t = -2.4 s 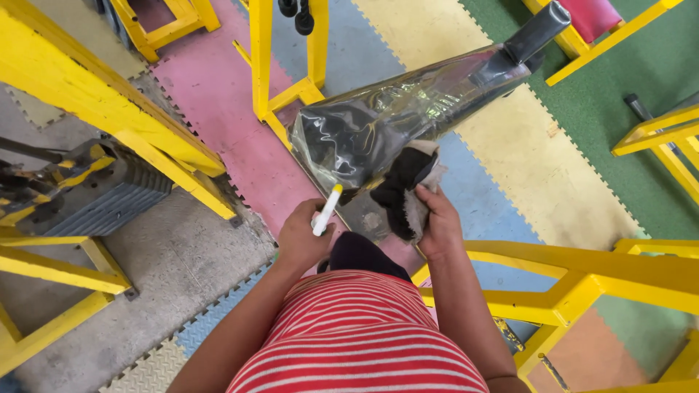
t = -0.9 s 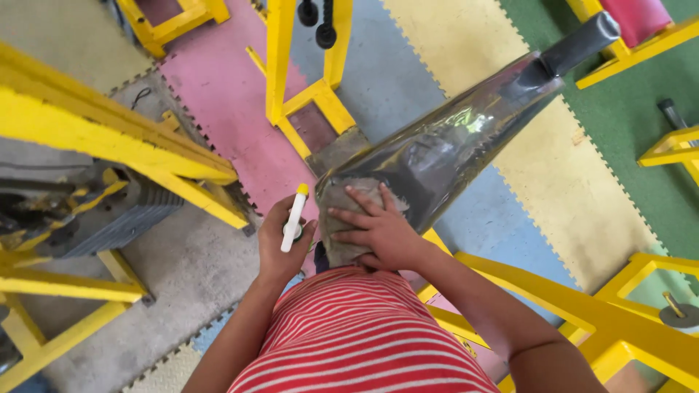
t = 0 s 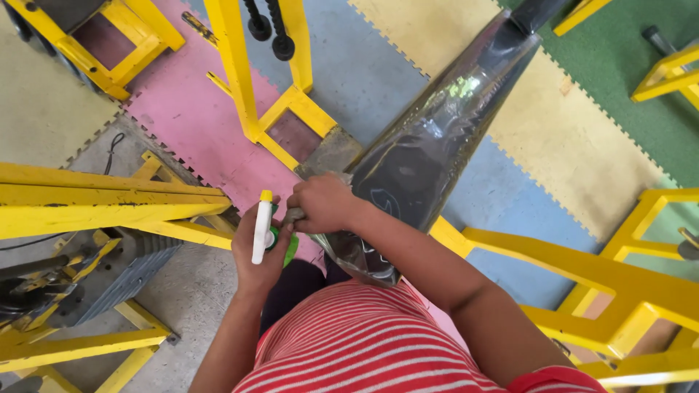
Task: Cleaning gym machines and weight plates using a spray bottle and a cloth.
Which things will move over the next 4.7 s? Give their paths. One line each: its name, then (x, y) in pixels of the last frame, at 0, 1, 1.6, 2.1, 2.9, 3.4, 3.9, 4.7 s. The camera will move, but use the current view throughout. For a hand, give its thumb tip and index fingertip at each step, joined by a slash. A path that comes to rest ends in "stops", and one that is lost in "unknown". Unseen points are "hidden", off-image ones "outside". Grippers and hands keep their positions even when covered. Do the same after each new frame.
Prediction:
green spray bottle with white and yellow nozzle: (271, 236) (307, 168) (337, 167) (340, 177) (348, 160) (334, 161) (320, 132) (334, 94)
grey and black cleaning cloth: (297, 214) (383, 149) (386, 255) (434, 240) (428, 171) (461, 180) (391, 138) (430, 117)
left hand: (292, 226)/(274, 199) (328, 182)/(343, 149) (351, 187)/(379, 167) (353, 196)/(380, 186) (362, 175)/(385, 150) (356, 171)/(372, 138) (346, 141)/(352, 104) (355, 114)/(374, 84)
right hand: (299, 231)/(295, 212) (360, 170)/(365, 142) (358, 270)/(392, 249) (424, 247)/(410, 243) (407, 187)/(431, 166) (462, 170)/(462, 175) (367, 160)/(370, 134) (401, 123)/(420, 107)

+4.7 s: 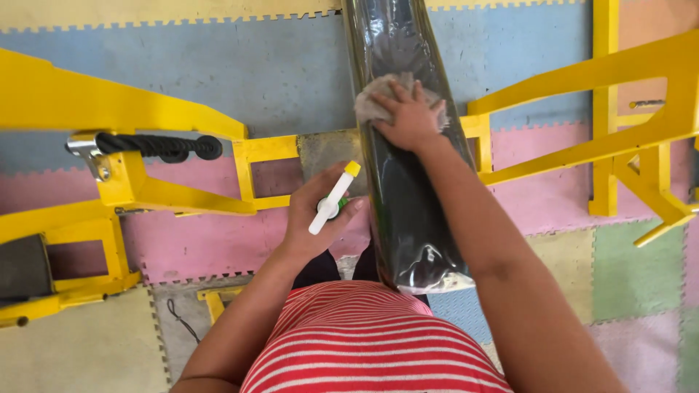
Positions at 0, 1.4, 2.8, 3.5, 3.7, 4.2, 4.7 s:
green spray bottle with white and yellow nozzle: (330, 206) (463, 285) (468, 262) (461, 261) (461, 262) (454, 263) (464, 258)
grey and black cleaning cloth: (391, 100) (464, 210) (409, 155) (429, 118) (421, 101) (453, 133) (434, 117)
left hand: (360, 203)/(350, 165) (466, 313)/(514, 240) (408, 185)/(415, 166) (438, 146)/(440, 128) (430, 131)/(429, 113) (468, 163)/(468, 148) (447, 151)/(449, 136)
right hand: (374, 130)/(374, 98) (403, 282)/(463, 244) (417, 259)/(502, 283) (416, 264)/(489, 268) (414, 262)/(489, 263) (409, 261)/(493, 265) (415, 255)/(507, 267)

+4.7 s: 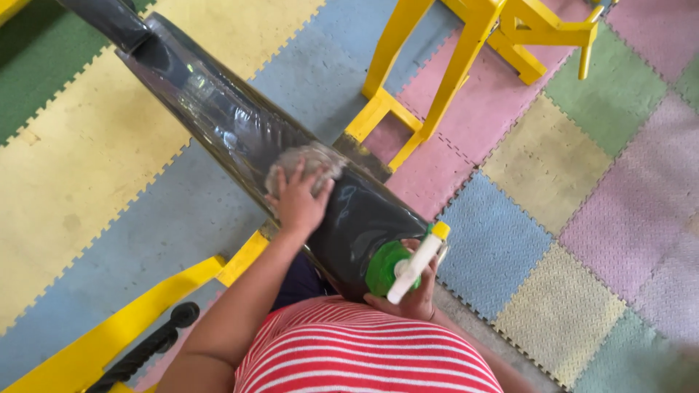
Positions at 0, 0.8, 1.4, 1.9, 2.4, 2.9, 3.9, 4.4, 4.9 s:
green spray bottle with white and yellow nozzle: (398, 269) (364, 187) (327, 169) (270, 140) (278, 133) (272, 124) (293, 174) (276, 186) (212, 143)
grey and black cleaning cloth: (304, 170) (321, 172) (278, 111) (273, 116) (271, 126) (220, 75) (266, 138) (227, 129) (230, 118)
left hand: (334, 185)/(328, 171) (337, 202)/(338, 179) (293, 126)/(291, 116) (269, 143)/(284, 126) (265, 158)/(276, 145) (231, 100)/(236, 85) (255, 164)/(270, 151) (218, 161)/(233, 147) (229, 153)/(243, 133)
right hand: (368, 292)/(424, 256) (352, 220)/(380, 170) (299, 184)/(343, 156) (256, 151)/(285, 126) (261, 138)/(296, 128) (251, 127)/(289, 119) (279, 172)/(308, 175) (258, 185)/(289, 191) (212, 156)/(230, 136)

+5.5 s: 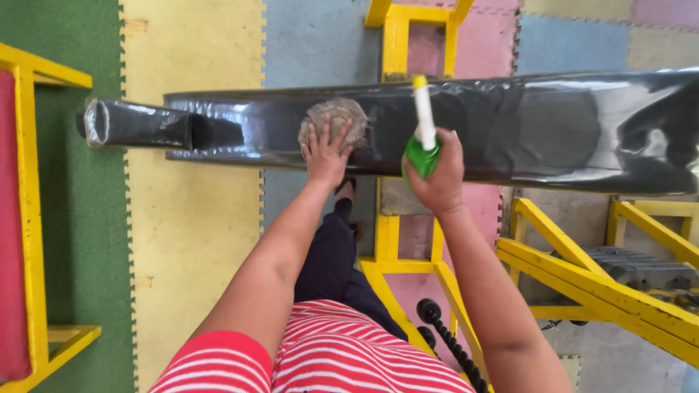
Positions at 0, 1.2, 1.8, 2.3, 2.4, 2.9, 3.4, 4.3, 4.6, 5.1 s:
green spray bottle with white and yellow nozzle: (423, 147) (371, 204) (327, 183) (306, 159) (296, 159) (291, 180) (299, 182) (294, 180) (269, 153) (218, 139)
grey and black cleaning cloth: (334, 124) (345, 125) (317, 111) (279, 83) (262, 82) (305, 145) (309, 132) (306, 112) (253, 89) (206, 89)
left hand: (352, 148)/(349, 121) (355, 153)/(360, 127) (331, 139)/(334, 113) (297, 89)/(296, 77) (281, 91)/(279, 78) (307, 175)/(318, 153) (323, 155)/(324, 132) (325, 135)/(325, 111) (273, 105)/(268, 83) (228, 99)/(221, 84)
right hand: (409, 161)/(434, 130) (368, 191)/(380, 177) (328, 179)/(348, 141) (304, 140)/(321, 117) (297, 139)/(316, 116) (289, 177)/(302, 144) (299, 181)/(305, 145) (294, 176)/(292, 141) (269, 150)/(266, 114) (215, 137)/(215, 107)

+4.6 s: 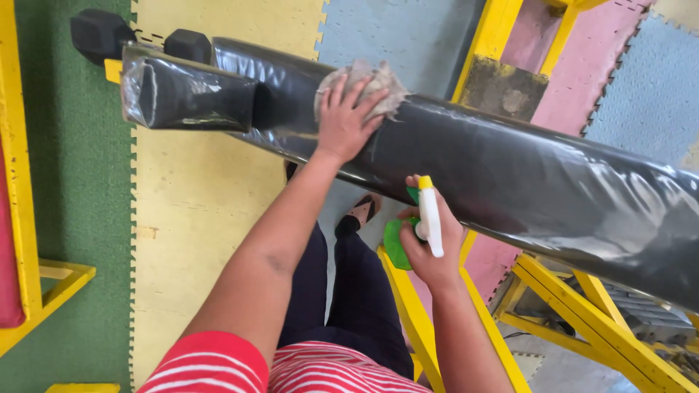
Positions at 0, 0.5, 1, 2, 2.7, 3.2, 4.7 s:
green spray bottle with white and yellow nozzle: (411, 235) (336, 190) (369, 211) (409, 278) (329, 224) (271, 189) (252, 169)
grey and black cleaning cloth: (362, 93) (284, 63) (307, 125) (293, 150) (236, 132) (208, 133) (232, 71)
left hand: (383, 120)/(386, 91) (312, 84)/(306, 60) (327, 149)/(323, 123) (299, 150)/(282, 147) (230, 122)/(215, 116) (167, 105)/(177, 97) (255, 97)/(250, 85)
right hand: (408, 225)/(417, 179) (330, 183)/(336, 139) (363, 205)/(369, 157) (402, 267)/(404, 232) (323, 219)/(318, 184) (265, 182)/(257, 144) (249, 170)/(244, 113)

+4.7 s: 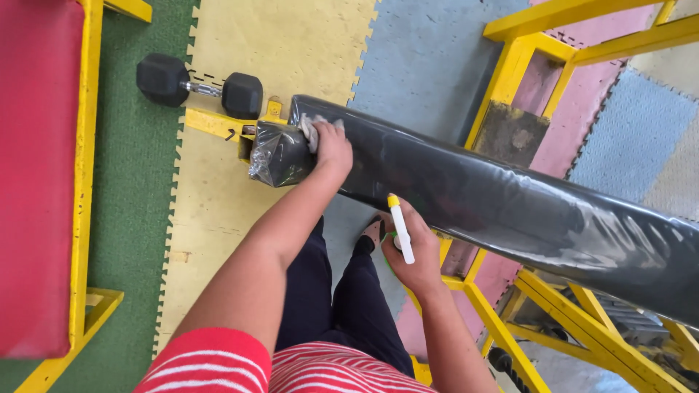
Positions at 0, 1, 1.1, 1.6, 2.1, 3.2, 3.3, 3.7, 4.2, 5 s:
green spray bottle with white and yellow nozzle: (399, 239) (376, 252) (372, 249) (384, 228) (424, 186) (427, 144) (430, 148) (428, 162) (388, 194) (300, 179)
grey and black cleaning cloth: (317, 131) (248, 162) (247, 167) (290, 168) (325, 143) (327, 105) (349, 114) (360, 148) (289, 206) (203, 144)
left hand: (337, 153)/(330, 142) (270, 170)/(248, 157) (267, 176)/(247, 167) (311, 190)/(313, 164) (341, 169)/(338, 152) (362, 105)/(353, 102) (380, 111)/(373, 108) (372, 168)/(370, 149) (288, 199)/(282, 196) (185, 157)/(188, 153)
right hand: (391, 238)/(394, 197) (370, 249)/(368, 209) (366, 248)/(364, 208) (379, 229)/(372, 190) (417, 185)/(407, 149) (421, 149)/(407, 111) (421, 152)/(408, 113) (420, 165)/(402, 125) (385, 196)/(357, 159) (294, 176)/(278, 136)

